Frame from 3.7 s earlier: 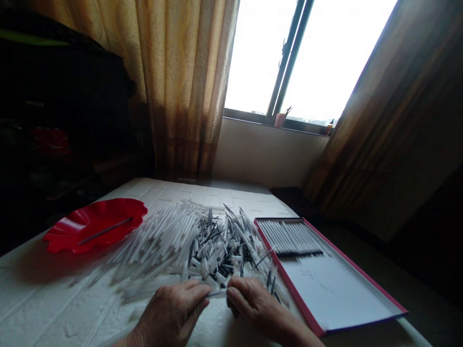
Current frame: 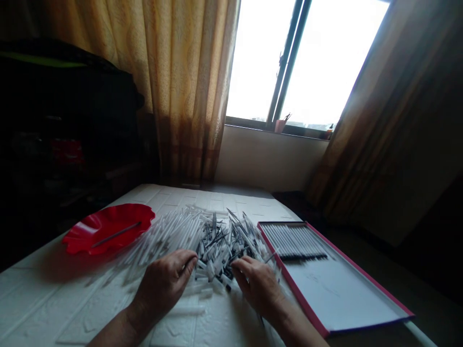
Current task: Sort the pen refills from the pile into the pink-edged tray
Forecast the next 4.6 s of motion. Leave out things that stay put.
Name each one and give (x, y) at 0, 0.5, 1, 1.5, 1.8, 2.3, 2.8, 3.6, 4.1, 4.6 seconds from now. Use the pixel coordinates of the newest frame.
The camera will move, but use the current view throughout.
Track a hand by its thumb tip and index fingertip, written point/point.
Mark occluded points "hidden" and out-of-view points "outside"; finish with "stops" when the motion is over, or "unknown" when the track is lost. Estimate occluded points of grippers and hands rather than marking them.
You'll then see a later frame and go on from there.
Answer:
translucent pen barrel: (182, 310) hidden hidden hidden (175, 311) (203, 265) (207, 266) (218, 279) (213, 276) (223, 287)
thin dark pen refill: hidden hidden hidden hidden hidden (252, 255) (262, 257) hidden hidden hidden
left hand: (195, 258)/(198, 261) (191, 260)/(196, 258) (187, 305)/(188, 303) (189, 308)/(192, 309) (199, 272)/(208, 257) (199, 270)/(201, 270) (193, 272)/(192, 279) (207, 284)/(211, 290) (215, 285)/(218, 294) (217, 299)/(222, 307)
right hand: (235, 267)/(230, 271) (217, 275)/(209, 273) (215, 274)/(211, 273) (208, 275)/(199, 267) (208, 273)/(207, 276) (261, 255)/(255, 252) (294, 260)/(287, 256) (244, 274)/(230, 260) (235, 288)/(228, 295) (248, 264)/(242, 263)

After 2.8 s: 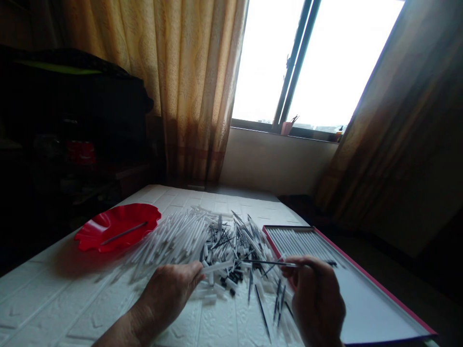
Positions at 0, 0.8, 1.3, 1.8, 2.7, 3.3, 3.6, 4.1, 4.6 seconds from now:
translucent pen barrel: (212, 269) (223, 282) (218, 279) (227, 291) (228, 293) (227, 292) (228, 294) (225, 288) (227, 294)
small black end plug: hidden hidden hidden (251, 267) (247, 276) stops
left hand: (198, 274)/(196, 281) (211, 286)/(215, 293) (219, 288)/(222, 298) (221, 303)/(227, 311) (218, 305)/(225, 314) (216, 299)/(228, 296) (216, 304)/(228, 304) (215, 299)/(226, 299) (217, 306)/(228, 307)
right hand: (302, 267)/(294, 262) (249, 278)/(235, 264) (239, 293)/(233, 300) (253, 268)/(247, 267) (251, 277)/(241, 275) (250, 278)/(255, 296) (248, 276)/(264, 305) (250, 279)/(246, 280) (248, 277)/(264, 299)

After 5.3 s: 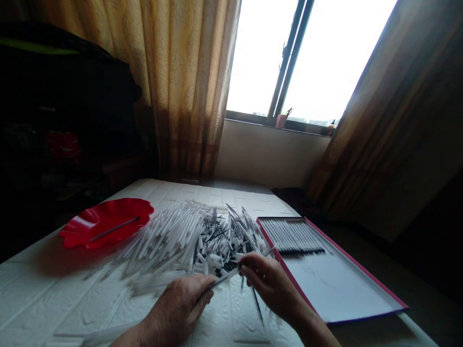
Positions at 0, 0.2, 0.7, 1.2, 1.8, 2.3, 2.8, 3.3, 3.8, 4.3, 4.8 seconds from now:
translucent pen barrel: (218, 280) (219, 282) (221, 285) (218, 283) (219, 283) (218, 271) (213, 263) (206, 273) (200, 272) (204, 276) (197, 273)
left hand: (209, 292)/(219, 294) (210, 294)/(219, 296) (210, 297)/(220, 299) (210, 294)/(220, 298) (210, 295)/(219, 299) (214, 279)/(216, 272) (207, 261)/(209, 258) (205, 263)/(208, 269) (210, 270)/(206, 287) (211, 276)/(213, 286) (208, 270)/(210, 279)
right hand: (242, 268)/(238, 271) (241, 266)/(242, 277) (239, 264)/(253, 286) (242, 273)/(239, 276) (242, 269)/(241, 277) (244, 262)/(239, 264) (236, 271)/(234, 267) (227, 283)/(222, 282) (228, 287)/(217, 283) (233, 285)/(224, 290) (237, 285)/(230, 290)

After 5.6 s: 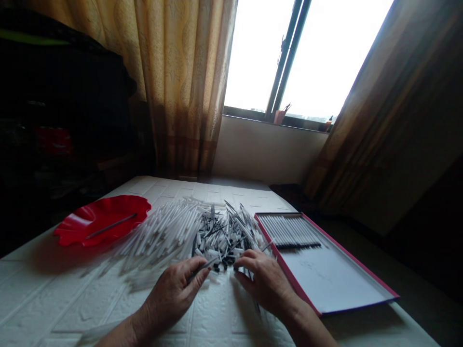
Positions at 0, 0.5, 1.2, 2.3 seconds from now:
translucent pen barrel: (198, 271) (202, 277) (206, 277) (207, 277)
left hand: (208, 270)/(210, 278) (209, 279)/(213, 280) stops
right hand: (239, 272)/(233, 273) (237, 267)/(233, 268) (233, 276)/(226, 273) (225, 269)/(231, 270)

